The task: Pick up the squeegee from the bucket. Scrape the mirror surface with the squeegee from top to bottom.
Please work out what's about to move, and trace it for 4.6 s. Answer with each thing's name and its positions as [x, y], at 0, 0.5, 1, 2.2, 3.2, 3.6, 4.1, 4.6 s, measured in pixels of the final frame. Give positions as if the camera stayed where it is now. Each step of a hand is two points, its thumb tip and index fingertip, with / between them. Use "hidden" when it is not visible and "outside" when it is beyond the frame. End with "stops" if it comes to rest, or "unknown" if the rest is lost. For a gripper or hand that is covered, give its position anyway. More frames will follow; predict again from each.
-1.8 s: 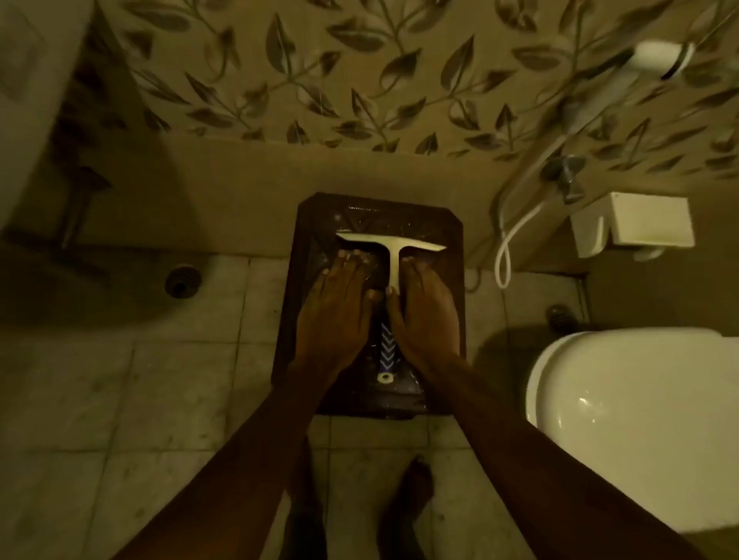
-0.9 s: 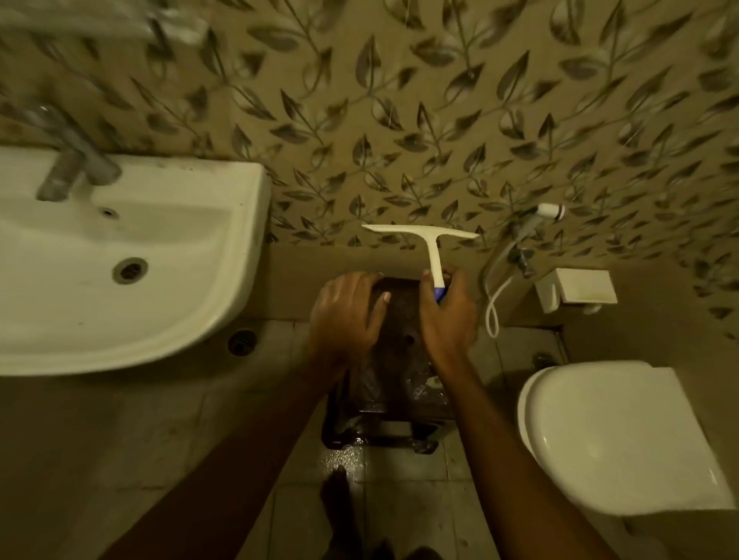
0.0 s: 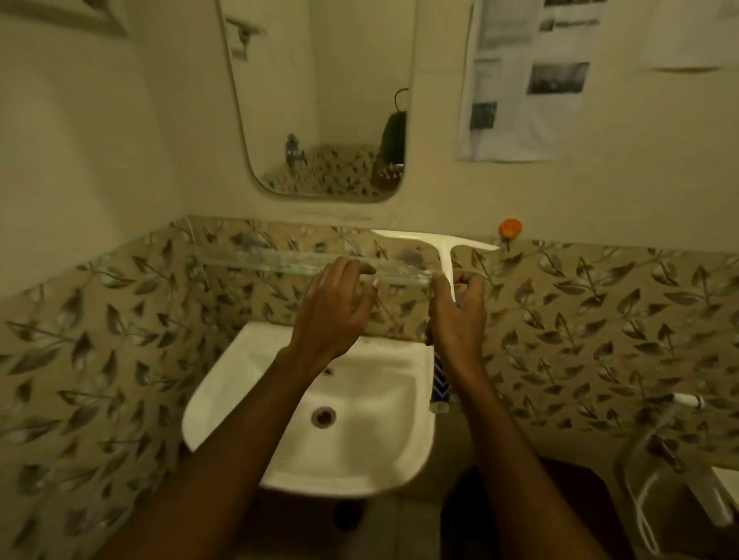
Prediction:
white squeegee with blue patterned handle: [450, 294] [385, 148] outside outside outside [374, 94] outside [372, 141]
left hand: [373, 282]/[371, 274] [300, 127]/[299, 127] [247, 25]/[223, 3] outside/[226, 34] [211, 3]/[231, 40] [212, 6]/[230, 41] [214, 11]/[231, 49] [214, 17]/[232, 52]
right hand: [440, 272]/[444, 283] [377, 124]/[374, 138] outside outside outside [369, 57]/[373, 85] outside [368, 112]/[374, 130]

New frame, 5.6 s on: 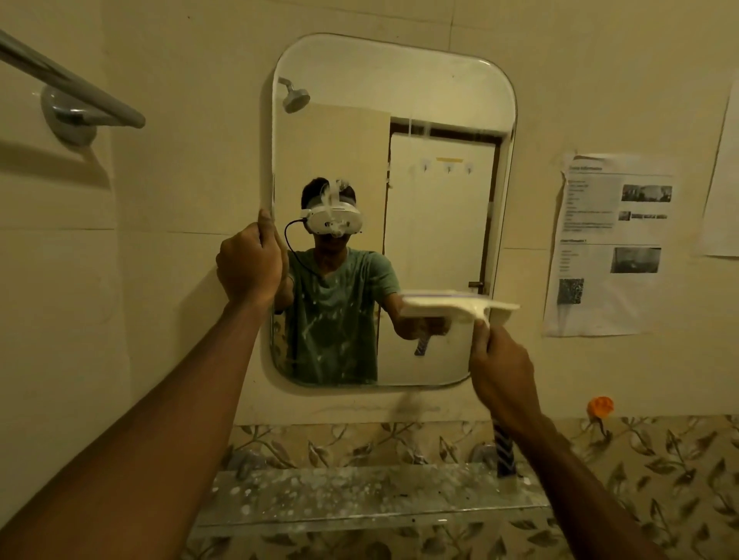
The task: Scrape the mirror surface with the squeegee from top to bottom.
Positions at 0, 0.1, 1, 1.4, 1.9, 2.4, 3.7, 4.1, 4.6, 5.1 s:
white squeegee with blue patterned handle: [490, 363] [500, 327] [492, 368] [473, 445] [484, 422] [480, 203] [470, 175] [468, 214] [445, 276] [452, 265]
left hand: [262, 211]/[269, 244] [262, 212]/[269, 242] [262, 244]/[267, 267] [262, 251]/[265, 272] [263, 247]/[263, 270] [252, 116]/[261, 144] [266, 126]/[270, 161] [264, 129]/[267, 169] [265, 143]/[271, 182] [266, 169]/[269, 204]
right hand: [479, 318]/[470, 336] [490, 282]/[479, 307] [484, 326]/[477, 340] [464, 408]/[458, 415] [476, 382]/[466, 401] [477, 144]/[460, 182] [462, 123]/[450, 160] [464, 157]/[449, 195] [434, 241]/[429, 262] [443, 219]/[434, 245]

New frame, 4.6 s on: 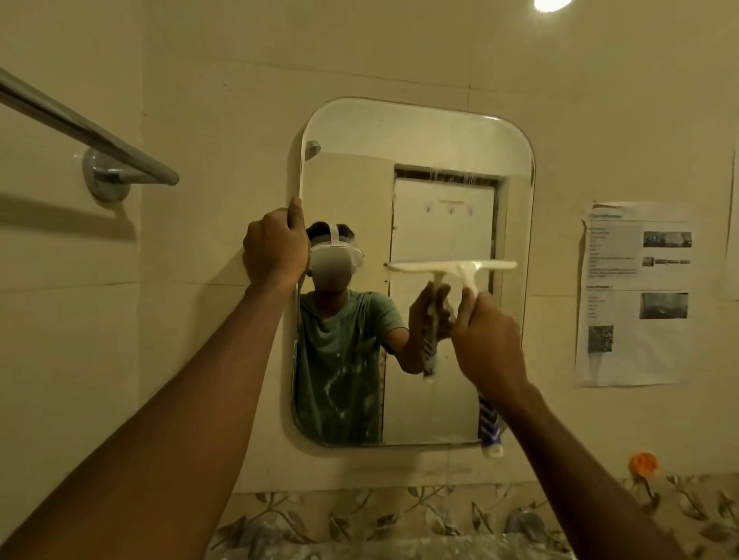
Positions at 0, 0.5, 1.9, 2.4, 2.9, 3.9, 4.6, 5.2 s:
white squeegee with blue patterned handle: [477, 328] [484, 316] [470, 494] [472, 457] [469, 516] [425, 211] [415, 304] [386, 297]
left hand: [293, 197]/[297, 233] [293, 221]/[293, 255] [283, 263]/[288, 287] [286, 270]/[288, 282] [286, 269]/[290, 287] [278, 152]/[304, 187] [266, 150]/[304, 189] [259, 147]/[305, 192]
right hand: [465, 292]/[458, 312] [474, 270]/[464, 295] [460, 455]/[455, 468] [459, 425]/[453, 446] [459, 481]/[454, 489] [421, 157]/[404, 197] [403, 250]/[394, 278] [365, 259]/[365, 275]

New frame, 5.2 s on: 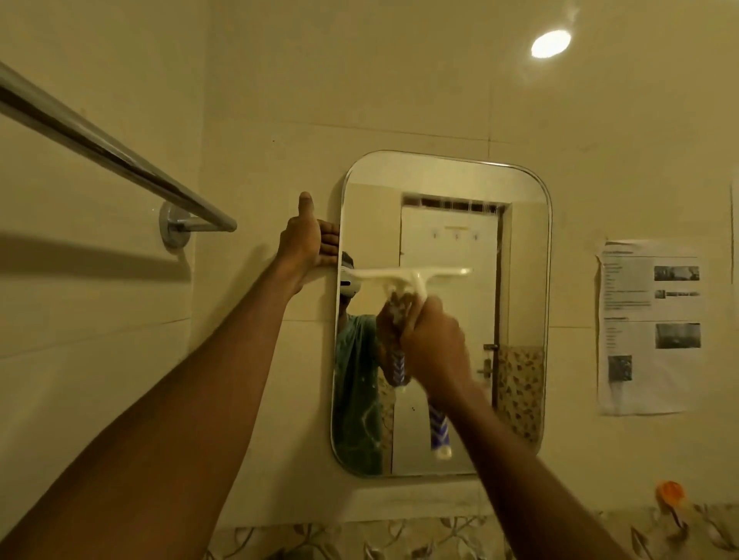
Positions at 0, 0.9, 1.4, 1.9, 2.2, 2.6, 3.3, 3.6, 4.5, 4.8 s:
white squeegee with blue patterned handle: [425, 333] [417, 448] [414, 404] [410, 495] [408, 466] outside [418, 489] [439, 458] [485, 456] [528, 467]
left hand: [306, 197]/[344, 235] [329, 240]/[332, 267] [326, 261]/[329, 285] [326, 303]/[331, 328] [321, 316]/[328, 341] [322, 323]/[328, 352] [320, 379]/[330, 402] stops
right hand: [405, 298]/[404, 312] [406, 413]/[399, 425] [402, 370]/[398, 384] [399, 452]/[392, 469] [396, 428]/[392, 444] [400, 548]/outside [375, 485]/[396, 488] [418, 442]/[427, 455] [465, 439]/[478, 462] [506, 444]/[528, 474]

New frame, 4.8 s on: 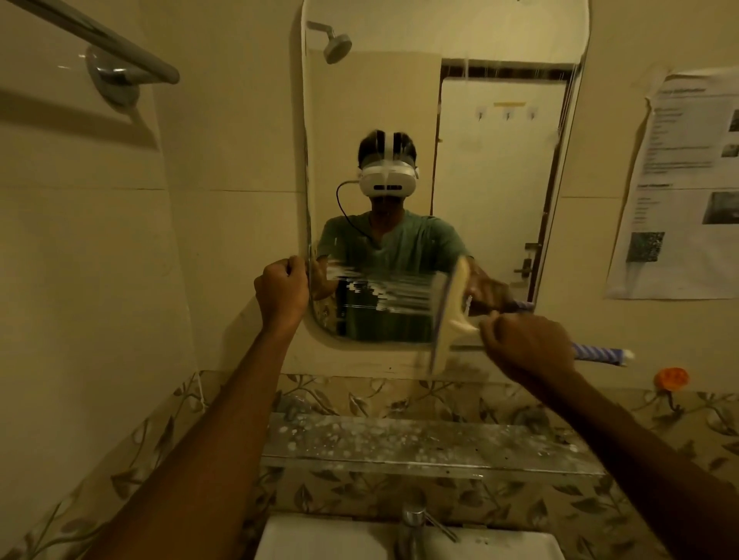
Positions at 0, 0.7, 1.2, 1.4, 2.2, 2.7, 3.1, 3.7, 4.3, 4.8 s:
white squeegee with blue patterned handle: [501, 339] [505, 346] [433, 322] [543, 338] [505, 342] [388, 282] [515, 284] [496, 226] [403, 153] [479, 138]
left hand: [293, 255]/[308, 276] [292, 254]/[308, 274] [294, 255]/[311, 276] [292, 255]/[309, 276] [294, 255]/[309, 276] [290, 199]/[311, 220] [288, 193]/[308, 216] [291, 142]/[311, 166] [292, 92]/[313, 113] [290, 71]/[314, 93]
right hand: [483, 318]/[499, 345] [489, 323]/[502, 351] [407, 307]/[419, 313] [532, 319]/[549, 346] [488, 325]/[505, 352] [363, 260]/[376, 263] [499, 263]/[516, 290] [470, 213]/[467, 206] [376, 129]/[395, 159] [453, 114]/[459, 134]

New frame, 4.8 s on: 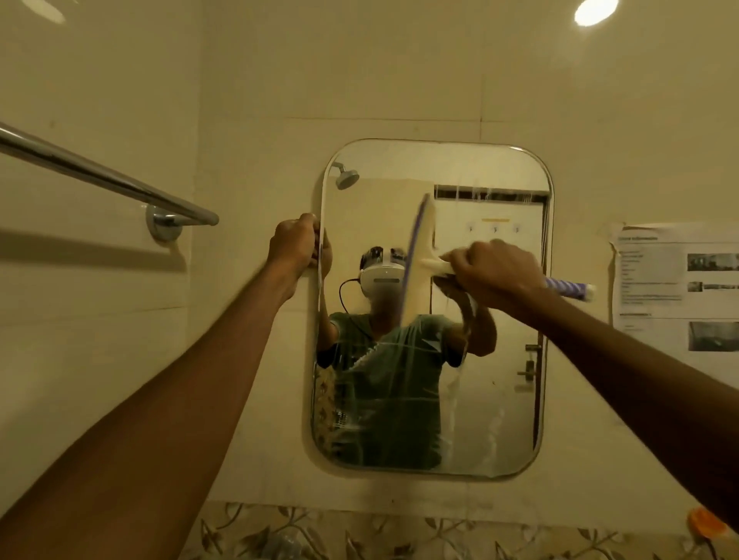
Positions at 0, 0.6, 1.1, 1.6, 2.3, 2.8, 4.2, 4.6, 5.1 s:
white squeegee with blue patterned handle: [471, 274] [535, 252] [422, 209] [532, 224] [483, 198] [527, 186] [560, 312] [541, 206] [547, 275]
left hand: [311, 219]/[330, 234] [315, 196]/[333, 214] [314, 173]/[332, 193] [317, 178]/[333, 196] [315, 179]/[328, 199] [320, 186]/[330, 204] [314, 222]/[316, 242] [315, 221]/[317, 242] [315, 226]/[322, 246]
right hand: [448, 255]/[454, 269] [519, 238]/[531, 258] [402, 189]/[420, 208] [516, 196]/[527, 229] [480, 190]/[489, 188] [504, 145]/[509, 181] [537, 255]/[528, 295] [525, 153]/[517, 193] [524, 213]/[518, 256]

